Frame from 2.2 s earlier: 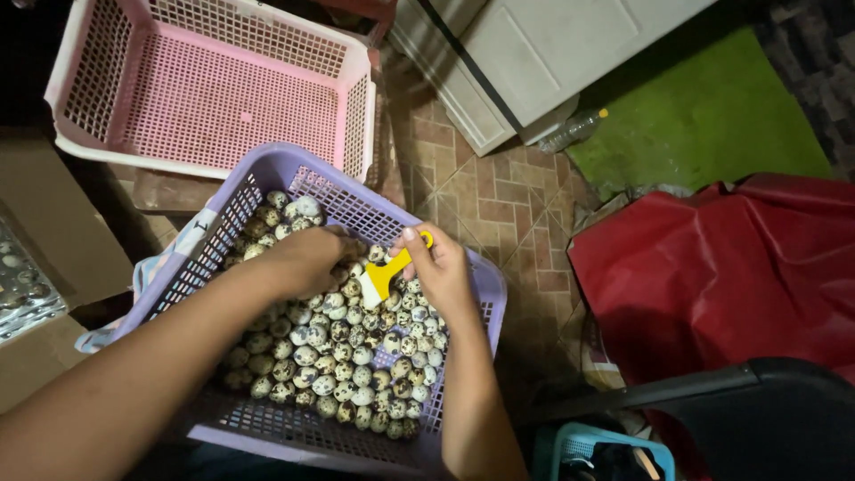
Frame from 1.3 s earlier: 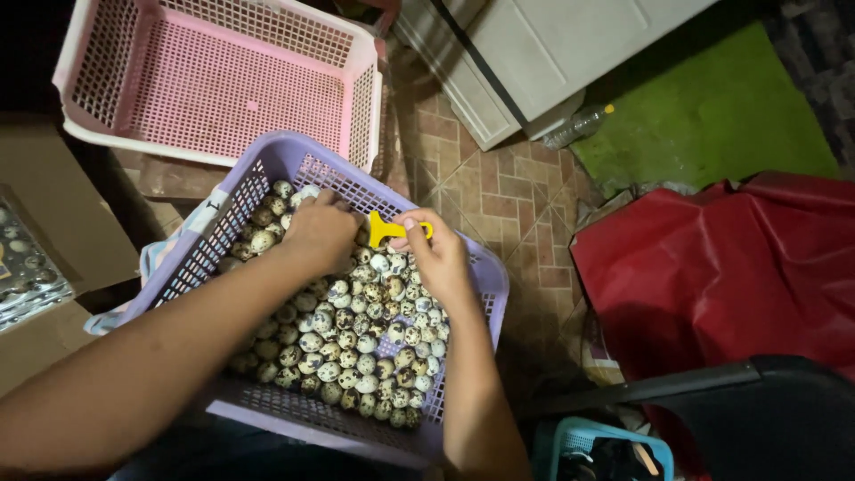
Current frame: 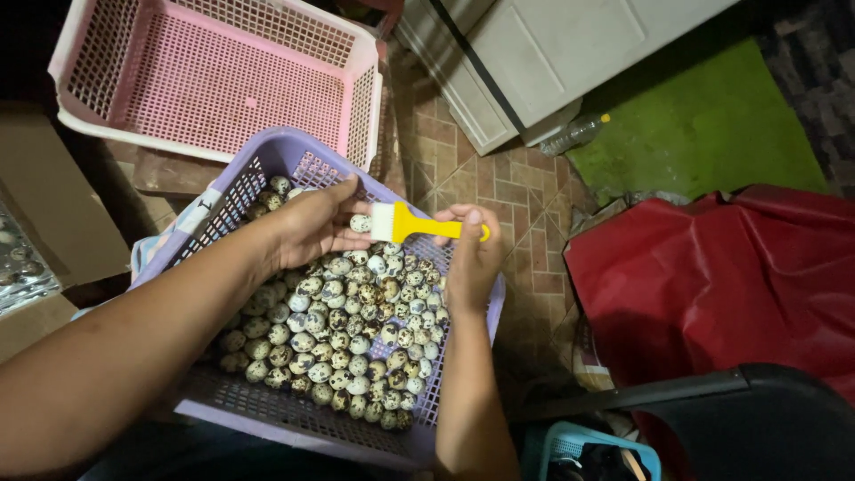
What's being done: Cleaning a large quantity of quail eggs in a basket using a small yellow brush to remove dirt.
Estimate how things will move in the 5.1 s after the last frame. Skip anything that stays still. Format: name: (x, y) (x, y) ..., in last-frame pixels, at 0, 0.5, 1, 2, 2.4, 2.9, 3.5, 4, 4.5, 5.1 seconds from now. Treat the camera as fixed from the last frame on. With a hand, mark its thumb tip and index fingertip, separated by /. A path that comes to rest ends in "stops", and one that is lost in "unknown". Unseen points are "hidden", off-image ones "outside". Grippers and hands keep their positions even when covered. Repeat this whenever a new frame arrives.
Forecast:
small yellow brush: (422, 226) (440, 227) (423, 227) (396, 239) (401, 234) (405, 238) (408, 237) (399, 240) (420, 226) (410, 225)
pair of speckled quail eggs: hidden hidden hidden hidden hidden hidden hidden hidden (360, 216) (347, 228)
left hand: (355, 173)/(376, 207) (357, 208)/(374, 209) (371, 208)/(370, 214) (343, 249)/(355, 235) (347, 259)/(355, 242) (359, 252)/(368, 241) (358, 256)/(359, 243) (360, 260)/(360, 245) (359, 206)/(371, 210) (362, 190)/(373, 212)
right hand: (478, 211)/(454, 208) (498, 210)/(476, 209) (486, 208)/(464, 206) (412, 225)/(409, 204) (427, 223)/(422, 207) (428, 222)/(417, 214) (433, 223)/(423, 215) (417, 224)/(407, 224) (459, 213)/(446, 213) (461, 212)/(444, 213)

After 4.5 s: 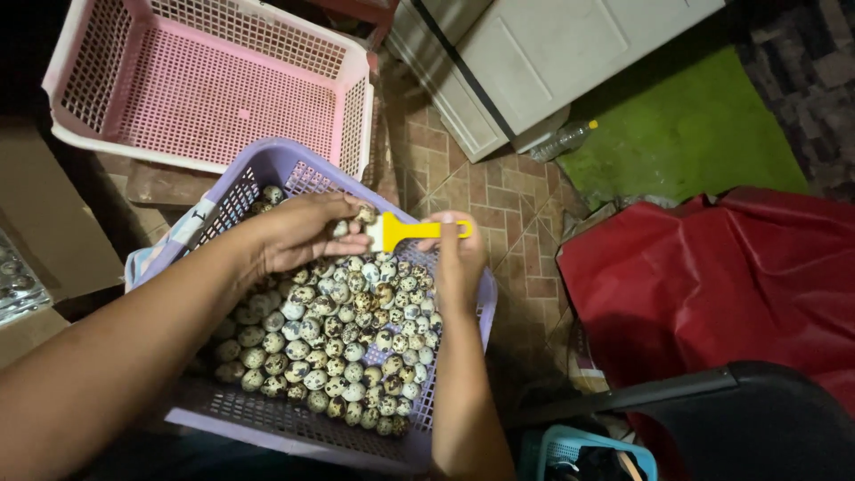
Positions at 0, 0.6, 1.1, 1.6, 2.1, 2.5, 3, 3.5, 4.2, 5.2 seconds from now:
small yellow brush: (412, 231) (401, 230) (391, 232) (404, 228) (385, 222) (370, 226) (375, 225) (375, 227) (368, 234) (432, 299)
pair of speckled quail eggs: (353, 222) (341, 234) (339, 238) (333, 220) hidden hidden hidden hidden hidden hidden
left hand: (352, 212)/(363, 216) (354, 197)/(365, 218) (354, 188)/(371, 216) (337, 237)/(347, 220) (277, 223)/(291, 216) (285, 242)/(291, 235) (279, 209)/(308, 189) (302, 217)/(305, 198) (324, 278)/(339, 250) (325, 331)/(361, 309)
right hand: (450, 217)/(437, 217) (451, 216)/(435, 218) (435, 216)/(422, 219) (438, 212)/(428, 213) (394, 213)/(384, 208) (379, 217)/(371, 215) (390, 219)/(388, 216) (393, 216)/(390, 205) (374, 220)/(384, 215) (451, 294)/(439, 289)

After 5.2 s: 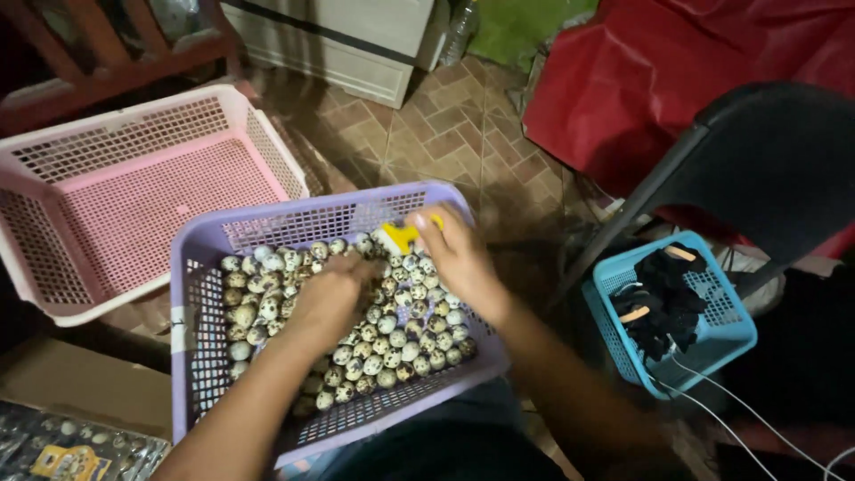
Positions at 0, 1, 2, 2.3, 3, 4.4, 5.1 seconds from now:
small yellow brush: (409, 232) (428, 266) (444, 253) (426, 269) (438, 264) (422, 279) (426, 276)
pale quail egg: hidden hidden (390, 299) (382, 285) (379, 281) hidden hidden
left hand: (357, 313)/(372, 279) (377, 324)/(388, 317) (385, 315)/(396, 298) (380, 301)/(386, 283) (376, 296)/(385, 270) (358, 289)/(356, 259) (355, 270)/(357, 251)
right hand: (420, 218)/(410, 221) (445, 246)/(433, 249) (481, 228)/(460, 237) (465, 237)/(446, 250) (469, 232)/(453, 246) (418, 274)/(415, 274) (429, 259)/(422, 253)

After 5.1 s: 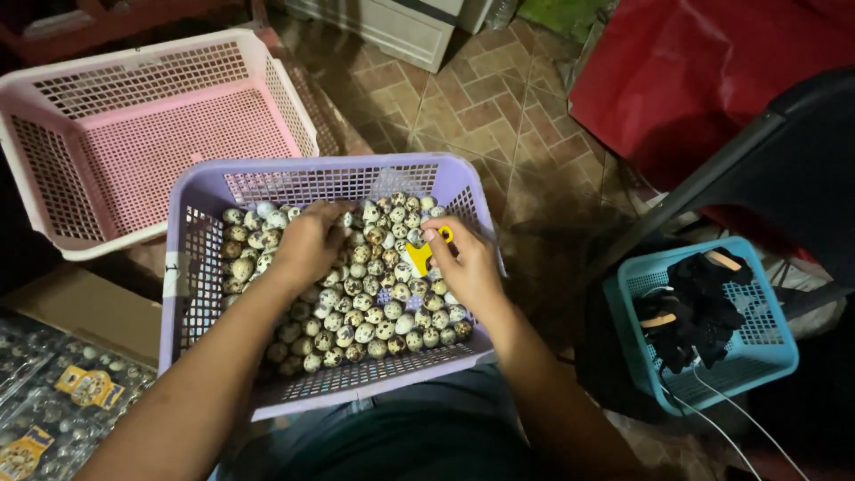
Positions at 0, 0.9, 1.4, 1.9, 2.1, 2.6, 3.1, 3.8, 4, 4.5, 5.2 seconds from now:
small yellow brush: (425, 251) (431, 227) (428, 228) (425, 232) (426, 232) (436, 226) (437, 228) (389, 258) stops
pair of quail eggs, pale and dark: (345, 222) (351, 243) (349, 241) (355, 249) (357, 251) (356, 246) stops
left hand: (354, 236)/(358, 217) (287, 184)/(388, 204) (287, 180)/(388, 201) (302, 187)/(397, 212) (309, 191)/(399, 219) (309, 187)/(394, 221) (358, 248)/(383, 217) (301, 186)/(383, 207) stops
right hand: (430, 234)/(423, 226) (487, 214)/(464, 213) (487, 215)/(462, 212) (481, 217)/(459, 215) (481, 217)/(460, 215) (491, 212)/(470, 210) (487, 210)/(466, 211) (429, 266)/(408, 256) (427, 270)/(406, 258) (430, 262)/(409, 255) (424, 262)/(405, 259)

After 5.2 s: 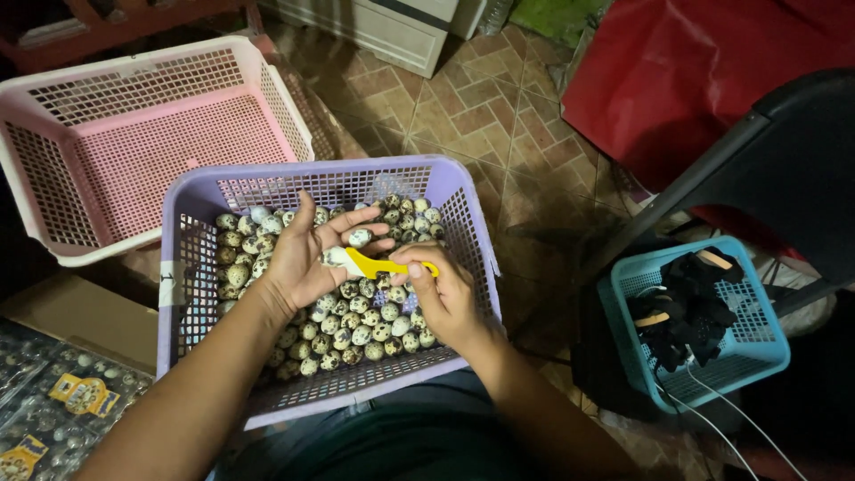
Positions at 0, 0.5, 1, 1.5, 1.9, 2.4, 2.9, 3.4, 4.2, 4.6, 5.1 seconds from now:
small yellow brush: (381, 266) (380, 266) (401, 246) (416, 234) (419, 237) (418, 237) (421, 228) (428, 225) (431, 227) stops
pair of quail eggs, pale and dark: (346, 247) (347, 249) (343, 251) (326, 217) hidden hidden hidden hidden hidden hidden hidden
brownish quail egg: hidden hidden hidden hidden hidden (327, 214) (353, 240) hidden hidden hidden hidden
left hand: (295, 192)/(379, 210) (298, 191)/(379, 211) (332, 203)/(374, 225) (350, 229)/(345, 214) (325, 242)/(325, 236) (314, 223)/(331, 202) (350, 253)/(366, 228) (331, 242)/(330, 221) (428, 340)/(435, 312) (435, 326)/(434, 307) (437, 327)/(423, 301)
right hand: (417, 266)/(398, 263) (415, 265)/(396, 262) (429, 249)/(411, 242) (433, 227)/(421, 224) (445, 216)/(432, 216) (445, 215)/(432, 215) (470, 209)/(453, 207) stops

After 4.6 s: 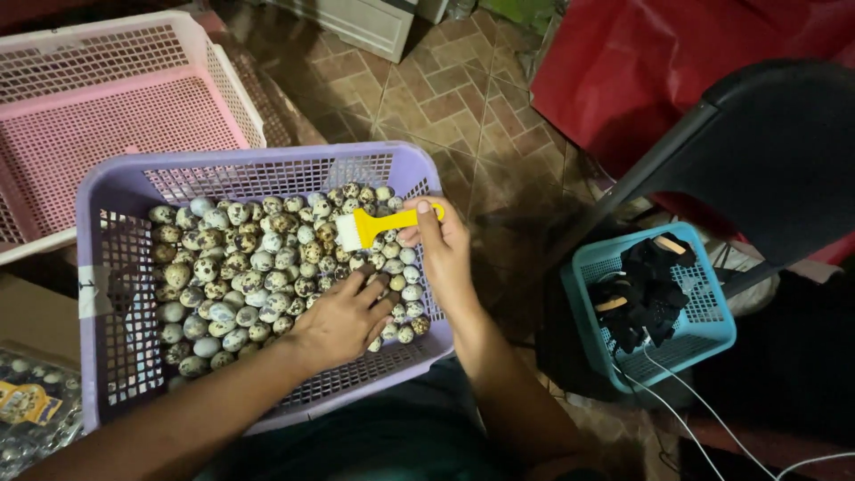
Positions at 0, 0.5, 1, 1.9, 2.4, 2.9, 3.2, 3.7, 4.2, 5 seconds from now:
small yellow brush: (385, 223) (384, 225) (384, 223) (381, 226) (384, 221) (385, 222) (384, 222) (397, 209) (391, 212) (360, 244)
handful of quail eggs: hidden hidden hidden hidden hidden hidden hidden (335, 272) (284, 231) (305, 263)
left hand: (393, 320)/(392, 300) (395, 321)/(382, 295) (390, 338)/(379, 303) (376, 337)/(380, 305) (379, 333)/(371, 299) (362, 344)/(359, 323) (371, 348)/(359, 328) (356, 267)/(355, 271) (259, 184)/(302, 199) (278, 197)/(344, 229)
right hand: (426, 203)/(409, 201) (428, 204)/(410, 202) (427, 204)/(409, 202) (423, 205)/(406, 203) (425, 203)/(409, 202) (426, 203)/(409, 202) (424, 201)/(408, 201) (438, 195)/(421, 192) (442, 199)/(423, 195) (400, 220)/(384, 222)

